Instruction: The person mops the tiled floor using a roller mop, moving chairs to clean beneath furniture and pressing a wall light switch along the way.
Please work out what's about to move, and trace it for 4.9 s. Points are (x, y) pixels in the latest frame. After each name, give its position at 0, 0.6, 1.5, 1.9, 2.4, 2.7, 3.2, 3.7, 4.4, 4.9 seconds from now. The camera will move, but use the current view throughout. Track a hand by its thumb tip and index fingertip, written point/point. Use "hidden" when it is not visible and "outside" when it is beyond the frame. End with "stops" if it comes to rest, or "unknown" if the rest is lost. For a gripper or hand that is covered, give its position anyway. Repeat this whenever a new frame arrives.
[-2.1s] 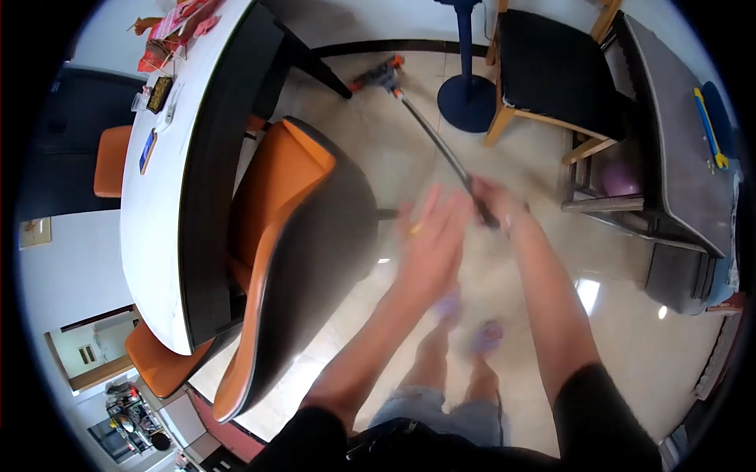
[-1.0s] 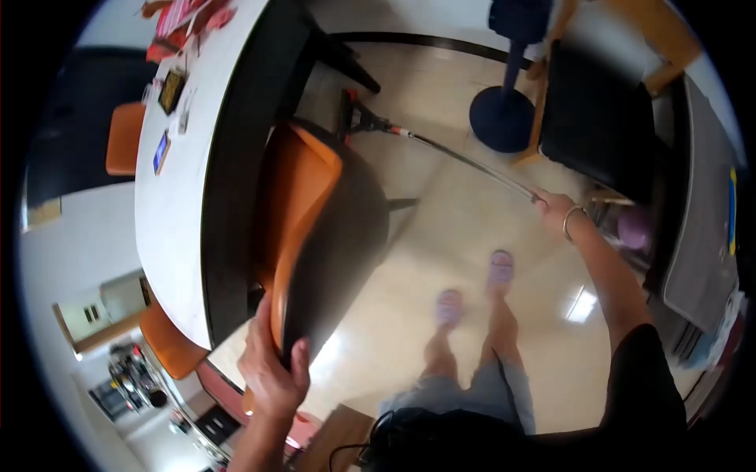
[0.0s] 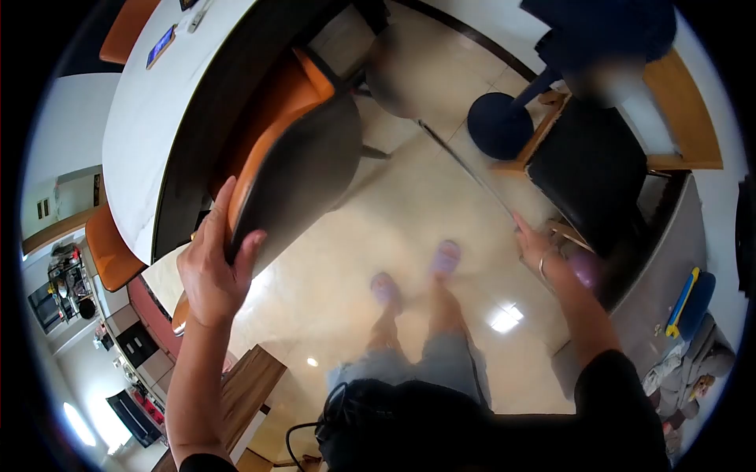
gray and orange roller mop: (451, 153) (464, 187) (409, 383) (386, 344) (407, 378) (377, 325) (390, 319) (403, 345) (391, 401) (323, 345)
orange and dark gray dining chair: (287, 171) (290, 165) (263, 238) (264, 226) stops
left hand: (265, 228)/(229, 179) (265, 232)/(235, 184) (288, 329)/(253, 329) (377, 353)/(396, 350) (397, 425)/(405, 421) (374, 329)/(377, 329) (391, 359)/(405, 348) (385, 382)/(392, 377) (392, 449)/(401, 442) (346, 360)/(344, 359)
right hand: (520, 236)/(517, 215) (488, 280)/(495, 266) (400, 466)/(411, 457) (374, 412)/(380, 394) (402, 464)/(408, 459) (390, 382)/(391, 375) (406, 397)/(409, 390) (386, 431)/(392, 421) outside/(413, 471) (357, 413)/(359, 402)

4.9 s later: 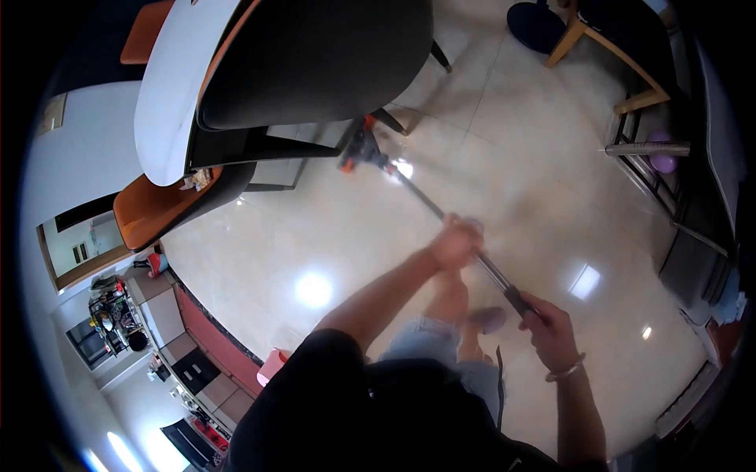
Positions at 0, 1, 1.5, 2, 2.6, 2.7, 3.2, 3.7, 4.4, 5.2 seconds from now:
gray and orange roller mop: (443, 217) (506, 317) (510, 353) (518, 402) (541, 428) (553, 432) (600, 315) (539, 426) (533, 380) (437, 455)
left hand: (477, 254)/(473, 251) (518, 380)/(517, 377) (497, 372)/(515, 364) (513, 412)/(515, 409) (538, 433)/(543, 433) (547, 447)/(552, 448) (577, 288)/(585, 276) (505, 452)/(518, 454) (527, 348)/(536, 348) (421, 459)/(428, 456)
right hand: (528, 317)/(525, 296) (528, 454)/(532, 439) (519, 446)/(521, 433) (534, 469)/(533, 463) outside outside (578, 405)/(582, 387) outside (485, 431)/(500, 422) outside

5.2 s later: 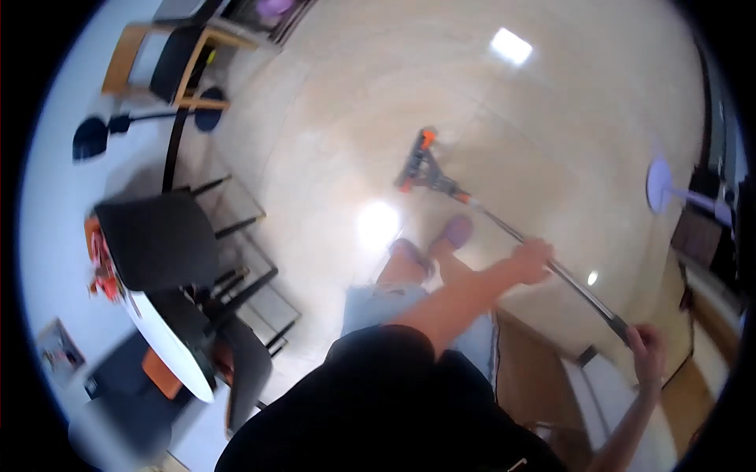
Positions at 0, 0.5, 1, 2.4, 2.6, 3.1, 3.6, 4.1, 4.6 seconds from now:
gray and orange roller mop: (529, 244) (375, 276) (303, 327) (296, 440) (292, 452) outside outside outside (318, 470)
left hand: (547, 276)/(547, 260) (409, 290)/(408, 281) (345, 307)/(330, 291) (389, 454)/(393, 450) (397, 436)/(400, 432) outside (356, 468)/(359, 466) outside outside
right hand: (633, 330)/(633, 332) (455, 347)/(460, 334) (310, 345)/(307, 329) (283, 433)/(281, 433) (282, 447)/(281, 447) (296, 471)/(294, 470) (297, 471)/(295, 471) (320, 471)/outside (322, 471)/(322, 471)

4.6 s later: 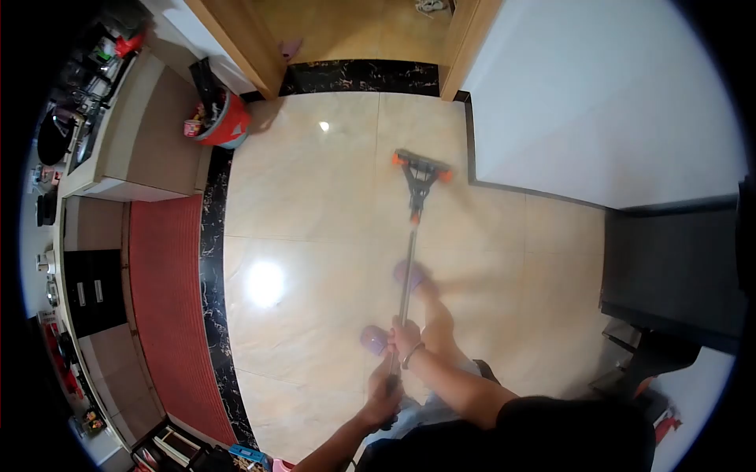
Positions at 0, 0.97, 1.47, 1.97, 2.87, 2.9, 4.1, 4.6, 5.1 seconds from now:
gray and orange roller mop: (409, 274) (364, 293) (323, 238) (279, 358) (236, 363) (234, 363) outside outside outside
left hand: (404, 383)/(400, 377) (355, 455)/(362, 460) (302, 311)/(309, 312) (273, 466)/(280, 471) unknown
right hand: (398, 311)/(397, 324) (352, 338)/(368, 325) (345, 228)/(347, 219) (280, 384)/(295, 369) unknown

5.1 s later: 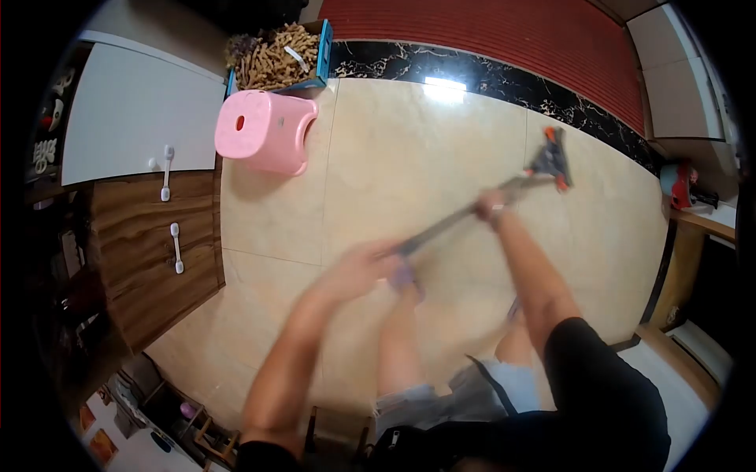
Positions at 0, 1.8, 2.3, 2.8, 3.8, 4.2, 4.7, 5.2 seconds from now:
gray and orange roller mop: (472, 208) (333, 399) (405, 320) (367, 391) (413, 371) (554, 303) (558, 322) (562, 340)
left hand: (403, 265)/(411, 248) outside (387, 398)/(392, 401) outside outside (526, 382)/(519, 381) unknown
right hand: (477, 210)/(479, 207) (321, 450)/(328, 444) (400, 330)/(405, 326) (339, 441)/(341, 443) (384, 407)/(392, 400) (502, 280)/(505, 278) unknown

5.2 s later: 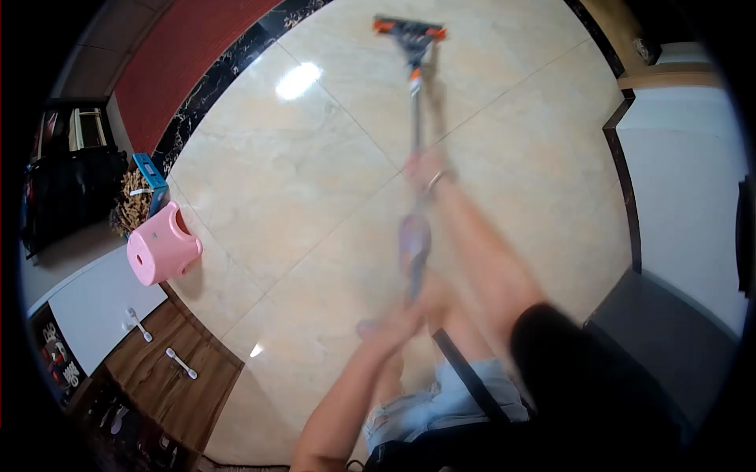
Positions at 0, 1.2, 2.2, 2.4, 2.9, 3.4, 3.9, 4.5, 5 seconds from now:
gray and orange roller mop: (417, 159) (370, 324) (353, 422) (408, 400) (562, 298) (589, 304) (467, 443) (537, 375) (528, 401)
left hand: (421, 299)/(420, 313) outside outside unknown
right hand: (408, 158)/(409, 162) (341, 374)/(358, 353) (327, 449)/(341, 433) unknown

